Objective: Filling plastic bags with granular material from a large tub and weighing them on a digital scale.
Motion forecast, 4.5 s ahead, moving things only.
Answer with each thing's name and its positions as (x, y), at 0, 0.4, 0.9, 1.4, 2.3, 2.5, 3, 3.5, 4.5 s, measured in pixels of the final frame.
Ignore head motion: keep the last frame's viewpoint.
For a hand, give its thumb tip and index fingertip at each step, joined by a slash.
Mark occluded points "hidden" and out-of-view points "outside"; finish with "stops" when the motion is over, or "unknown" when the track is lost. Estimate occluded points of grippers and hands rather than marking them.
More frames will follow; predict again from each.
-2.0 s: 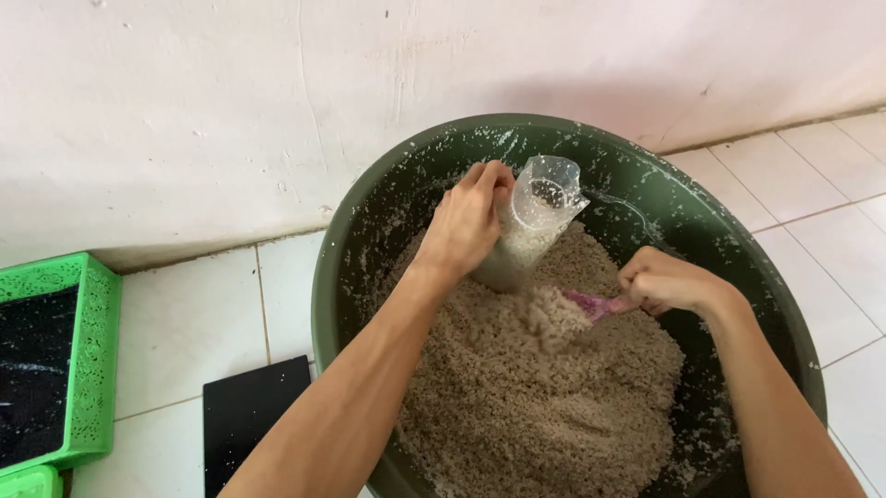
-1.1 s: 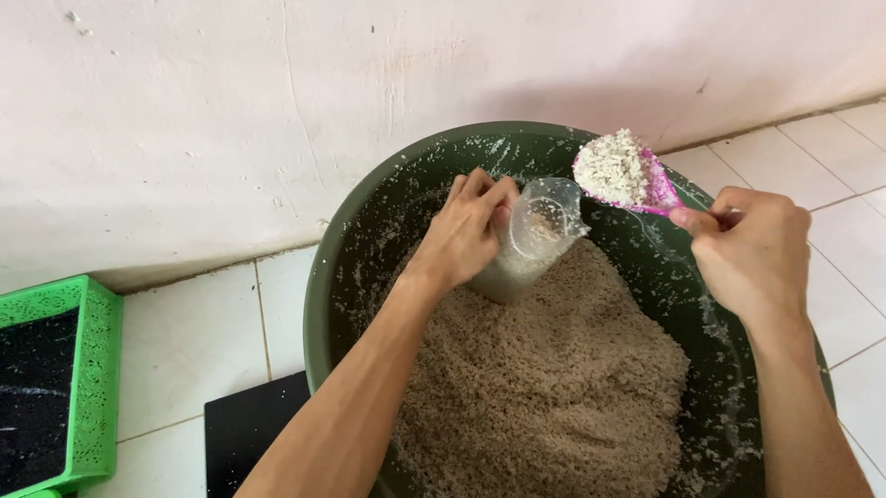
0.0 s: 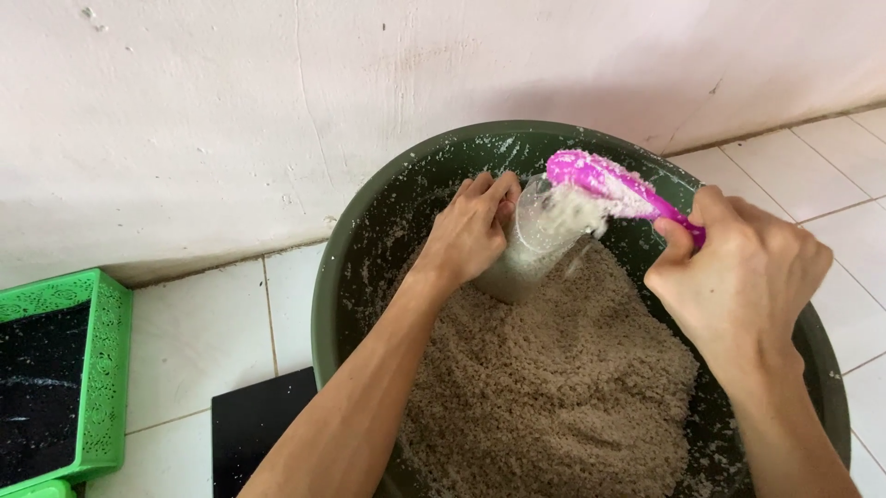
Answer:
clear plastic bag of white granules: (536, 245) (531, 236) (530, 237) (532, 235) (533, 235) (534, 235) (533, 241) (542, 221) (533, 239)
pink plastic scoop: (634, 196) (615, 257) (605, 305) (652, 208) (653, 175) (617, 251) (602, 309) stops
left hand: (486, 224)/(510, 207) (496, 209)/(507, 190) (492, 214)/(506, 192) (492, 213)/(510, 189) (489, 215)/(505, 194) (489, 218)/(510, 195) (511, 204)/(515, 217) (510, 198)/(523, 200) (503, 211)/(516, 212)
right hand: (699, 214)/(699, 236) (628, 268)/(663, 277) (660, 295)/(681, 289) (676, 219)/(686, 249) (685, 196)/(694, 216) (643, 263)/(658, 273) (548, 243)/(581, 255) (584, 215)/(579, 228) (565, 223)/(583, 255)

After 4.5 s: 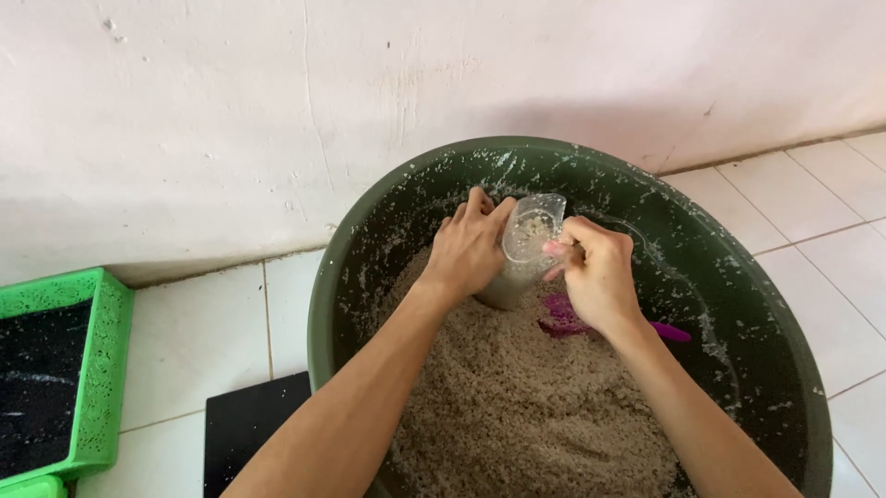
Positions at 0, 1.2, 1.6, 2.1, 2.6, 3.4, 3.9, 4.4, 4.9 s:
clear plastic bag of white granules: (523, 252) (522, 255) (529, 249) (526, 251) (553, 229) (572, 218) (639, 187) (695, 194) (673, 184)
left hand: (495, 224)/(507, 225) (492, 227)/(503, 224) (493, 216)/(516, 217) (477, 273)/(505, 220) (534, 272)/(546, 209) (556, 249)/(546, 187) (505, 238)/(528, 180) (550, 292)/(586, 267) (561, 268)/(539, 174)
right hand: (553, 237)/(570, 268) (549, 240)/(573, 263) (567, 227)/(576, 257) (556, 235)/(578, 261) (597, 208)/(602, 237) (528, 294)/(550, 205) (550, 222)/(617, 183) (613, 186)/(678, 207) (598, 212)/(665, 171)

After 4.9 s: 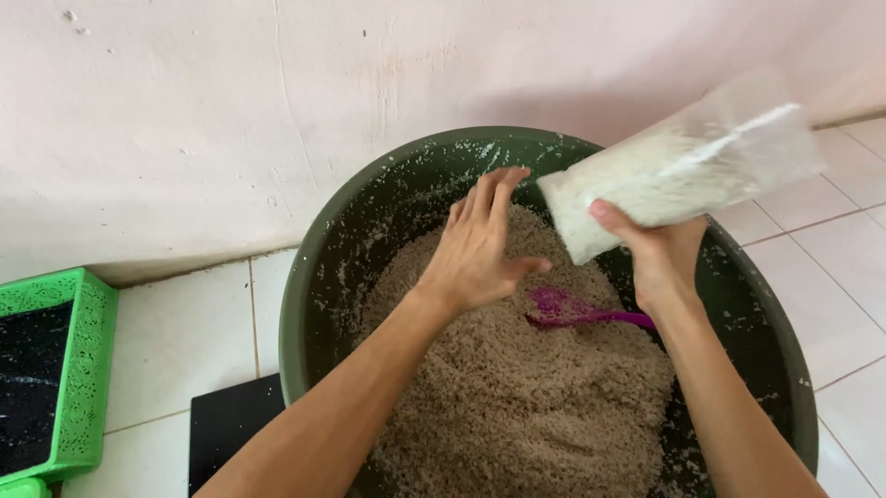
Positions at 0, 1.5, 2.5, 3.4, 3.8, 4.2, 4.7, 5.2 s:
clear plastic bag of white granules: (664, 174) (559, 167) (561, 194) (524, 161) (525, 166) (517, 171) (517, 156) (507, 164)
left hand: (549, 262)/(526, 164) (548, 246)/(517, 133) (554, 273)/(532, 163) (542, 231)/(485, 132) (553, 249)/(494, 142) (553, 251)/(497, 144) (553, 223)/(482, 150) (558, 232)/(489, 153)
right hand: (588, 204)/(657, 161) (576, 274)/(542, 248) (569, 285)/(551, 259) (555, 279)/(531, 270) (549, 285)/(548, 270) (543, 294)/(541, 281) (532, 267)/(543, 263) (549, 287)/(538, 274)

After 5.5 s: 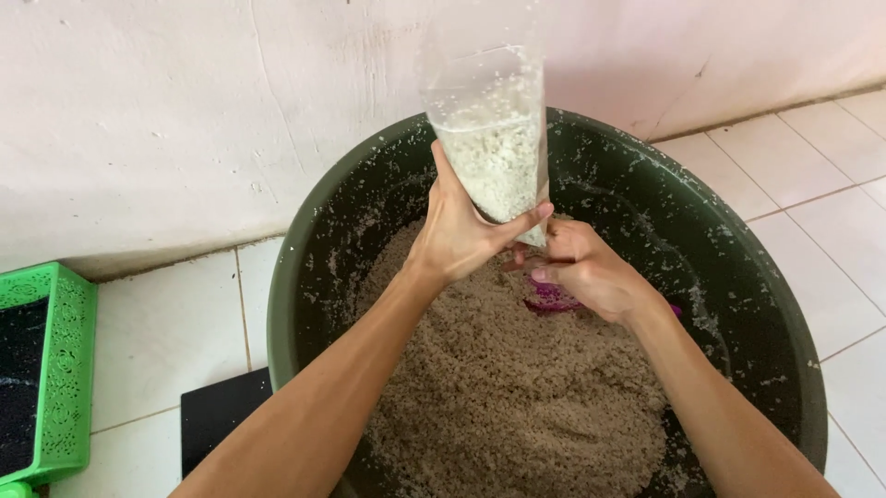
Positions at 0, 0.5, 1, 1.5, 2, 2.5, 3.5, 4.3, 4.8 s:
clear plastic bag of white granules: (496, 141) (499, 139) (584, 170) (619, 172) (666, 163) (662, 168) (664, 171) (634, 207) (658, 383)
left hand: (556, 211)/(469, 130) (544, 211)/(470, 126) (532, 257)/(521, 167) (553, 231)/(519, 157) (519, 252)/(527, 241) (535, 245)/(546, 194) (532, 236)/(548, 216) (506, 255)/(519, 218) (524, 343)/(545, 323)
right hand: (534, 278)/(515, 236) (560, 266)/(554, 224) (503, 247)/(559, 167) (556, 188)/(601, 174) (624, 161)/(622, 160) (636, 183)/(632, 189) (624, 171)/(610, 173) (581, 231)/(607, 196) (617, 431)/(644, 365)

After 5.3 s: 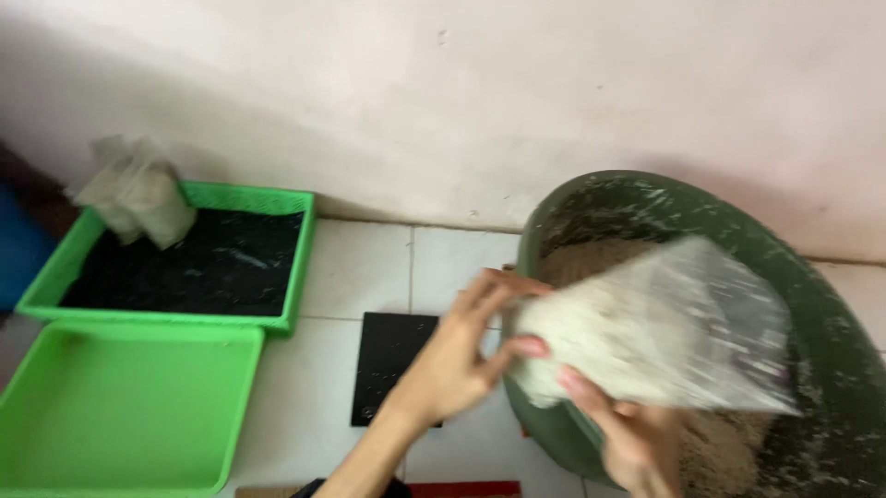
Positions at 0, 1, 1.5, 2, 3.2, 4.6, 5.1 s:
clear plastic bag of white granules: (640, 336) (427, 346) (404, 335) (401, 334) (396, 331) stops
left hand: (549, 343)/(550, 297) (425, 379)/(403, 323) (425, 372)/(387, 323) (423, 371)/(383, 323) (417, 369)/(378, 323) (415, 369)/(374, 324) (413, 369)/(372, 327)
right hand: (573, 393)/(573, 380) (408, 381)/(425, 347) (443, 406)/(464, 365) (448, 413)/(456, 370) (450, 427)/(449, 370) (460, 400)/(456, 390) (457, 397)/(454, 396)

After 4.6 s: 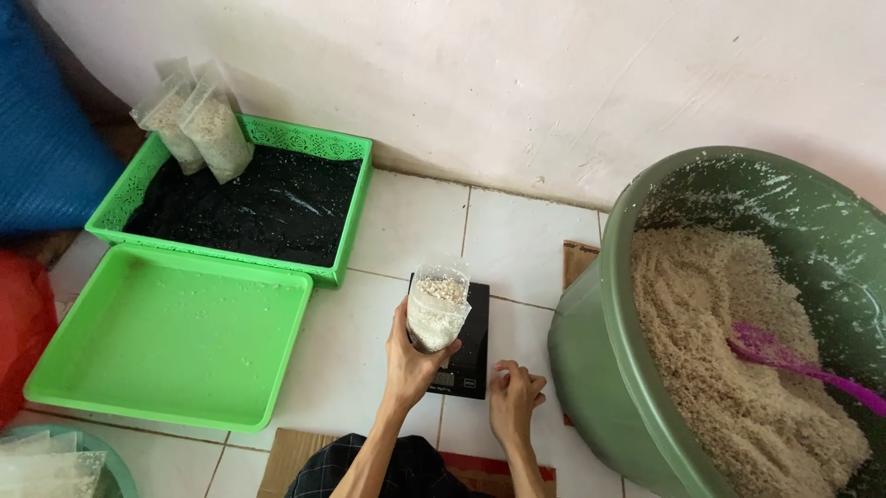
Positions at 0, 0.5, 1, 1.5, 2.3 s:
clear plastic bag of white granules: (438, 306) (434, 305) (435, 307) (435, 307) (465, 326)
left hand: (458, 347)/(419, 295) (456, 347)/(415, 298) (455, 348)/(413, 298) (456, 349)/(415, 299) (479, 363)/(441, 308)

